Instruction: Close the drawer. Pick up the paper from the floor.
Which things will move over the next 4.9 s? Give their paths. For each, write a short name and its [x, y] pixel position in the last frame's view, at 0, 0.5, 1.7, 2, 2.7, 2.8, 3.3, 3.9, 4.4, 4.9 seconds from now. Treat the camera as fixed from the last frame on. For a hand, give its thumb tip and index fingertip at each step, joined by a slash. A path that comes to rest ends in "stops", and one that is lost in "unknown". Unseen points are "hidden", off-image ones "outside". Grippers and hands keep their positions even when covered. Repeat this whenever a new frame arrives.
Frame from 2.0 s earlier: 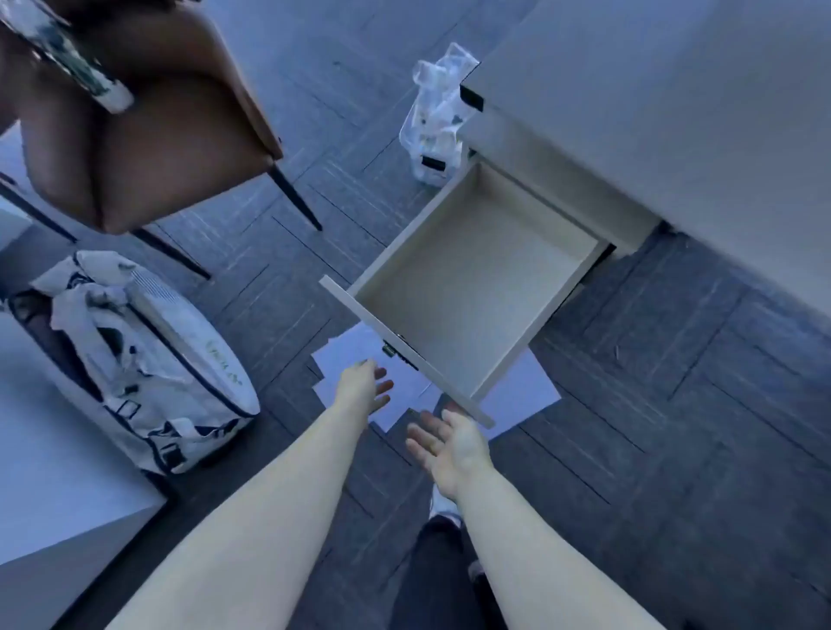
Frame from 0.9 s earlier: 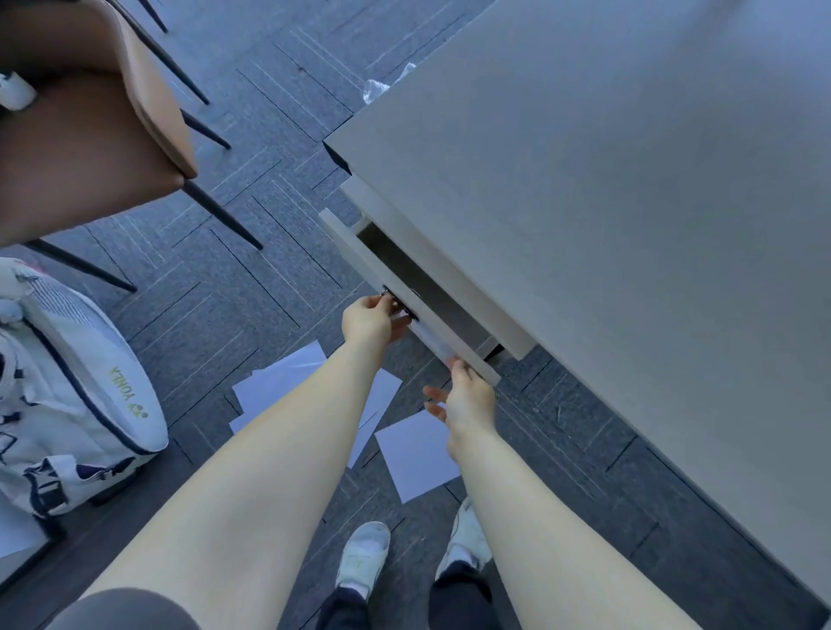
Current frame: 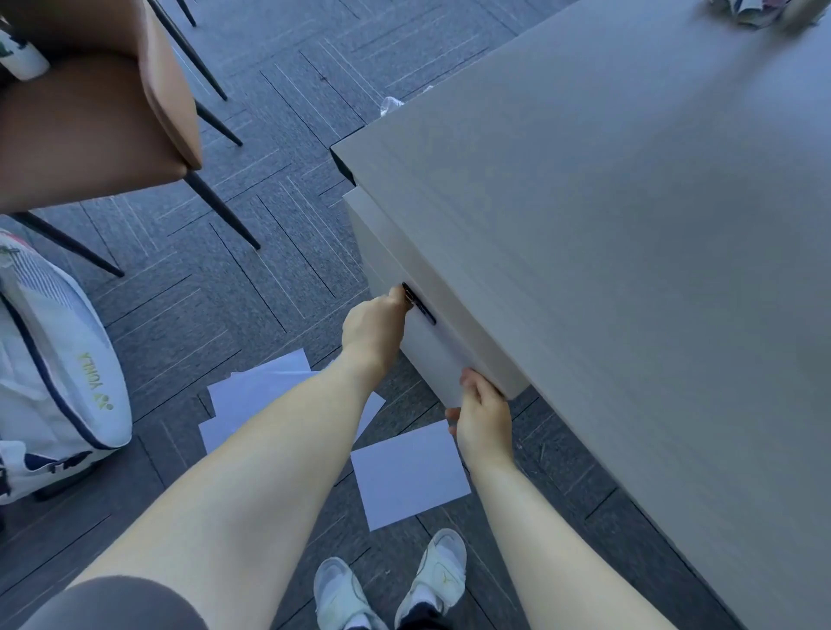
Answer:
grey cabinet drawer: [423, 312] [403, 292] stops
stack of white paper sheets: [273, 396] [273, 396] [293, 429] [293, 427] [292, 426] [288, 428] [288, 430] [286, 441] [284, 455] [285, 458]
left hand: [387, 310]/[391, 299] [402, 312]/[396, 319] [288, 432]/[267, 407] [291, 427]/[269, 410] [237, 435]/[231, 444] [241, 438]/[233, 448] [235, 457]/[208, 472] [244, 471]/[240, 468] [232, 487]/[232, 479] [244, 479]/[238, 472]
right hand: [472, 380]/[460, 367] [439, 394]/[435, 381] [380, 446]/[378, 442] [386, 458]/[387, 454] [333, 388]/[331, 396] [319, 382]/[319, 390] [297, 395]/[298, 391] [273, 391]/[275, 373] [282, 399]/[284, 391] [308, 398]/[302, 386]

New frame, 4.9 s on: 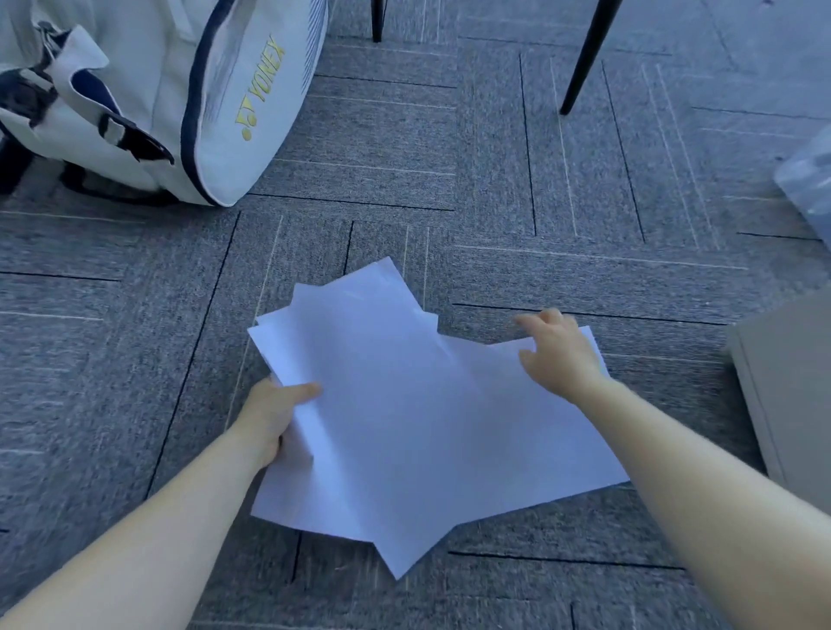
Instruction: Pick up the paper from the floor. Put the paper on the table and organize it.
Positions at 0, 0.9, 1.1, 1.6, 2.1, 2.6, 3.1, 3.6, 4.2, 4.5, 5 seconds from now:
left hand: [323, 392]/[323, 372] outside unknown

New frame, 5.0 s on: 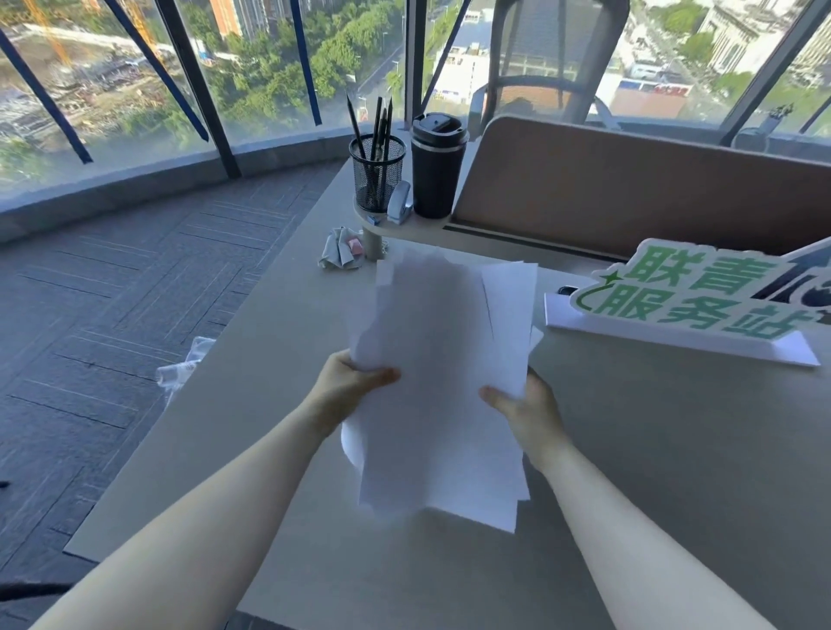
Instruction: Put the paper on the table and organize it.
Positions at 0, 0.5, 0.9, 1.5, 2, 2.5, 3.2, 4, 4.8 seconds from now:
stack of white paper sheets: [441, 387] [450, 342] [464, 317] [457, 330] [452, 288] [469, 340] [475, 308] [458, 353] [315, 329]
left hand: [401, 380]/[394, 367] [402, 340]/[386, 327] [421, 338]/[405, 315] [412, 343]/[390, 285] [418, 288]/[406, 293] [401, 305]/[381, 298] [383, 323]/[376, 302] [381, 338]/[368, 311] [245, 321]/[233, 330]
right hand: [482, 389]/[483, 362] [492, 344]/[499, 335] [511, 332]/[520, 328] [502, 346]/[507, 317] [524, 297]/[568, 222] [535, 334]/[542, 332] [550, 341]/[558, 321] [525, 383]/[527, 381] [373, 365]/[373, 370]

